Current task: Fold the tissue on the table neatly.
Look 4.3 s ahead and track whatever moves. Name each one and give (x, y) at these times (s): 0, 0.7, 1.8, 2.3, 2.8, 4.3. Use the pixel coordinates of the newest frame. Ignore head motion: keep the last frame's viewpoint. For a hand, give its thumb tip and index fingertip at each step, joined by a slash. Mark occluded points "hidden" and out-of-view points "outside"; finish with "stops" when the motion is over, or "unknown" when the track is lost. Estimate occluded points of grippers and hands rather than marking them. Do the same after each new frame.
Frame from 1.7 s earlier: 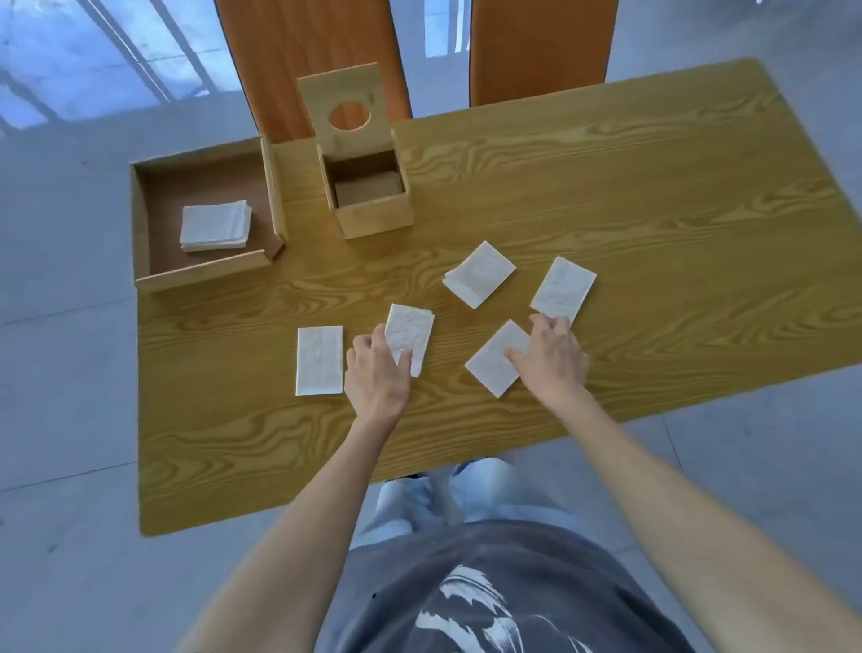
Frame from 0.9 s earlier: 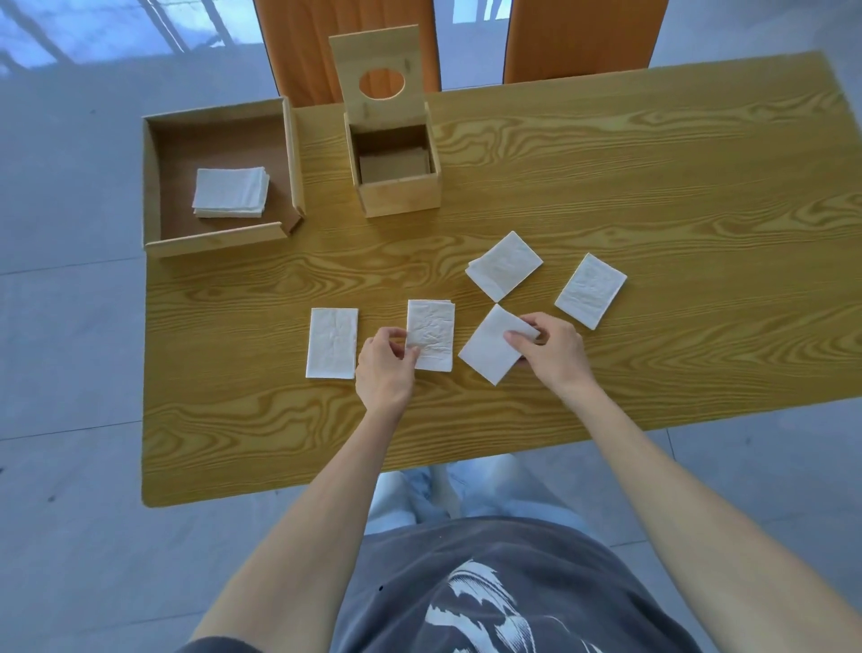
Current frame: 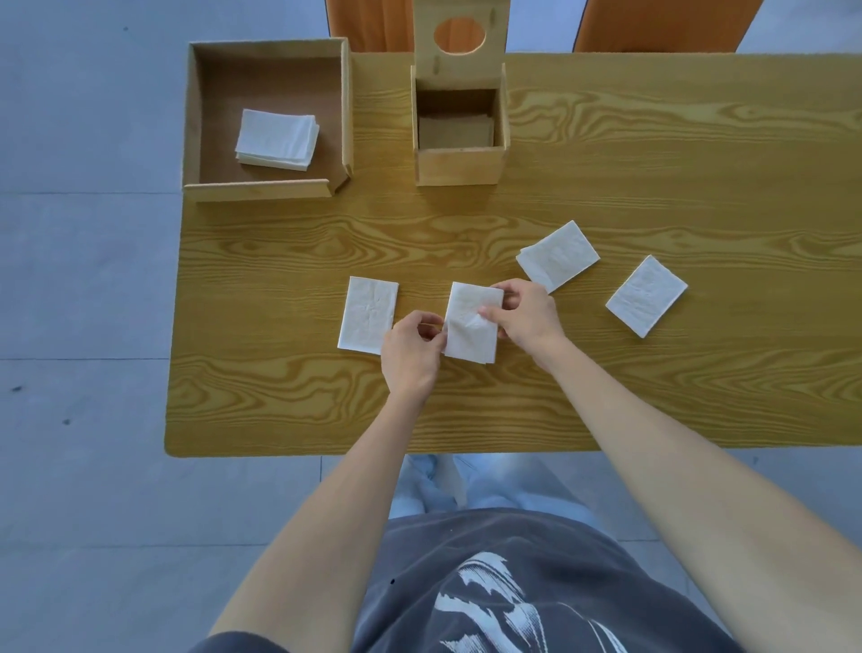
folded white tissue: (368, 315) (368, 315) (425, 298) (468, 327) (464, 324) (475, 294)
left hand: (445, 332)/(443, 322) (413, 313)/(408, 306) (411, 296)/(407, 294) (454, 320)/(447, 320) (455, 323)/(431, 302) (461, 290)/(447, 279)
right hand: (481, 312)/(489, 295) (478, 311)/(519, 289) (486, 322)/(497, 313) (495, 322)/(495, 317) (492, 306)/(488, 315) (570, 261)/(573, 265)

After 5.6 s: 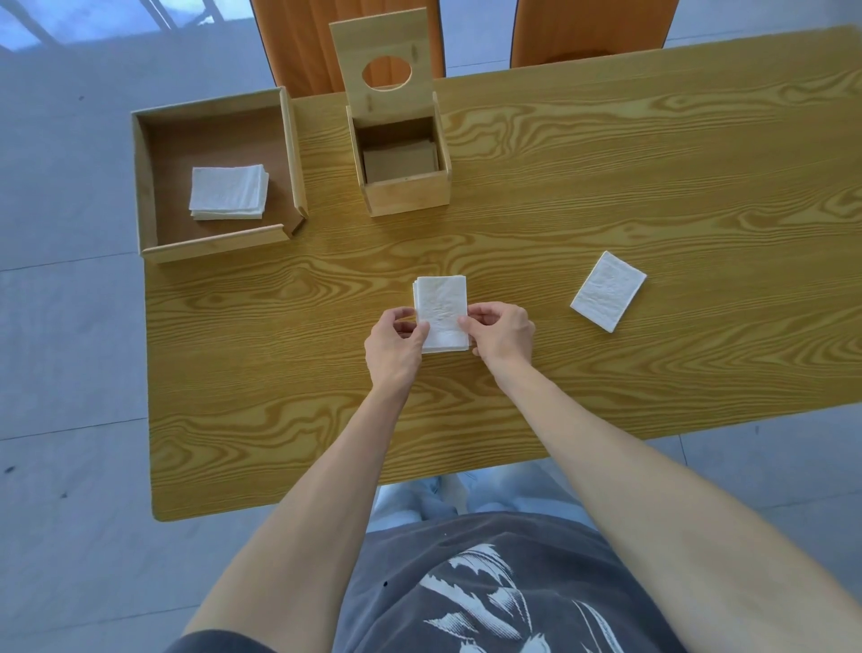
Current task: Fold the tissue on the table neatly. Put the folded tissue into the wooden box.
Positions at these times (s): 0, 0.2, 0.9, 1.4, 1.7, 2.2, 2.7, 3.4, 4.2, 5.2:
folded white tissue: (442, 311) (443, 312) (459, 308) (459, 307) (459, 308) (458, 309) hidden hidden hidden hidden
folded white tissue: (607, 291) (607, 291) (608, 286) (607, 286) (593, 281) (582, 282) (465, 297) (458, 310) (447, 309) (437, 307)
left hand: (425, 320)/(413, 310) (428, 321)/(414, 309) (441, 319)/(429, 305) (440, 317)/(428, 305) (441, 316)/(428, 305) (442, 322)/(427, 308) (438, 323)/(426, 312) (440, 312)/(432, 311) (439, 327)/(429, 319) (421, 327)/(410, 281)
right hand: (459, 317)/(465, 314) (469, 315)/(476, 313) (603, 290)/(632, 298) (600, 291)/(623, 302) (611, 290)/(624, 287) (590, 294)/(599, 289) (478, 302)/(485, 287) (474, 308)/(477, 308) (450, 318)/(469, 298) (456, 315)/(446, 301)

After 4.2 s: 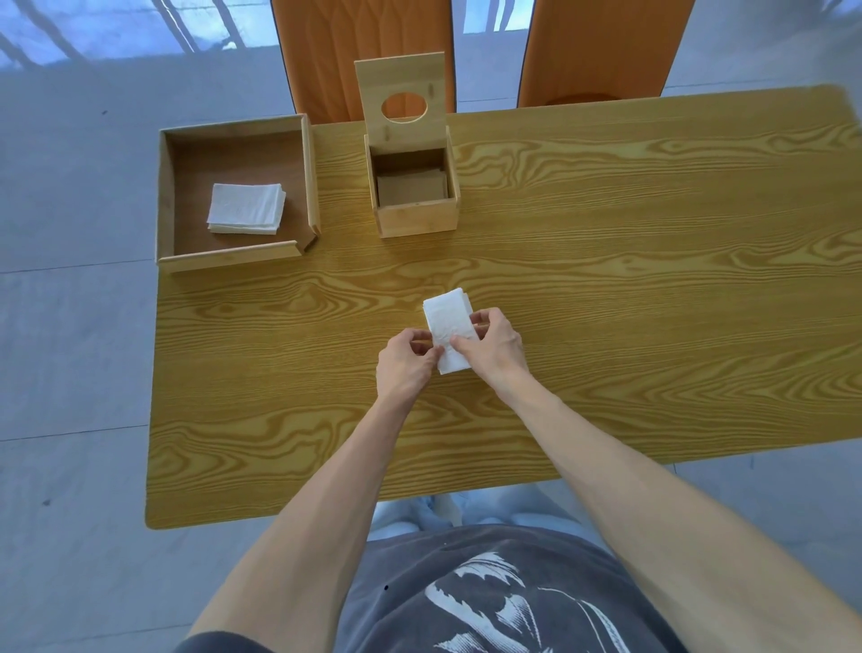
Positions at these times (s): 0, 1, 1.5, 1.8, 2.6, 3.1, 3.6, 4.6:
folded white tissue: (451, 329) (442, 327) (447, 300) (421, 224) (410, 173) (405, 182) stops
left hand: (443, 346)/(433, 338) (426, 345)/(417, 301) (424, 302)/(415, 297) (394, 221)/(380, 218) (388, 159)/(374, 172) (379, 176)/(354, 164) (329, 159)/(321, 172) (211, 186)/(184, 182)
right hand: (454, 337)/(472, 319) (460, 335)/(451, 321) (467, 305)/(474, 286) (450, 218)/(461, 208) (435, 148)/(442, 141) (439, 183)/(452, 151) (426, 146)/(438, 135) (272, 191)/(291, 195)

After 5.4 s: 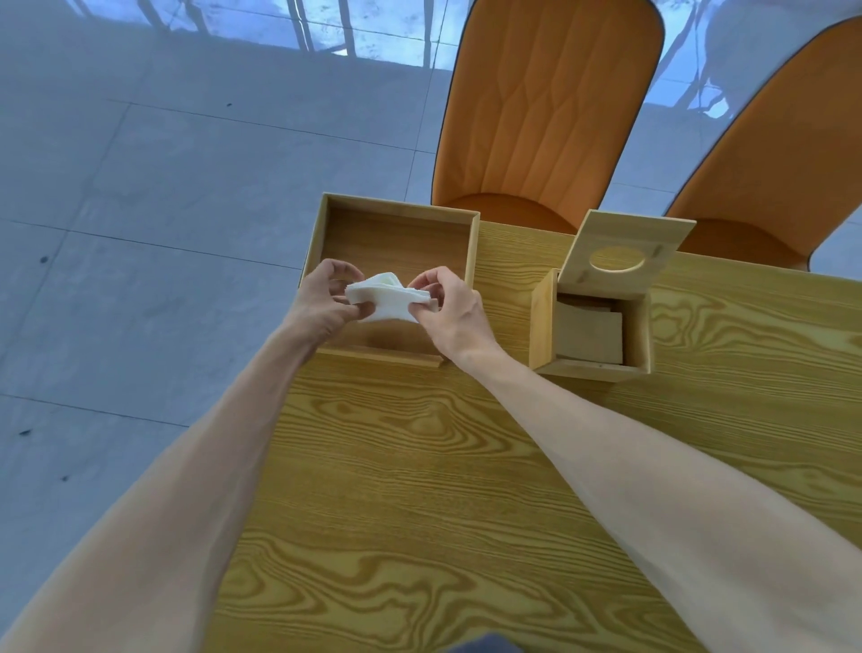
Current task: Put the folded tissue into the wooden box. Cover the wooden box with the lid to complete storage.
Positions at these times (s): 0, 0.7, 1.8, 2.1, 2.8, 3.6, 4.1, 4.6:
stack of white tissues: (388, 299) (389, 316) (615, 341) (633, 336) (609, 341) (617, 341) stops
left hand: (373, 311)/(362, 278) (374, 327)/(377, 312) (580, 319)/(562, 316) (596, 312)/(579, 309) (582, 306)/(558, 314) (581, 302)/(549, 289) (620, 188)/(618, 221) (624, 224)/(606, 215)
right hand: (418, 305)/(418, 286) (428, 321)/(417, 308) (651, 330)/(647, 321) (669, 325)/(679, 312) (648, 318)/(635, 321) (655, 309)/(668, 298) (733, 215)/(703, 223) (713, 224)/(691, 233)

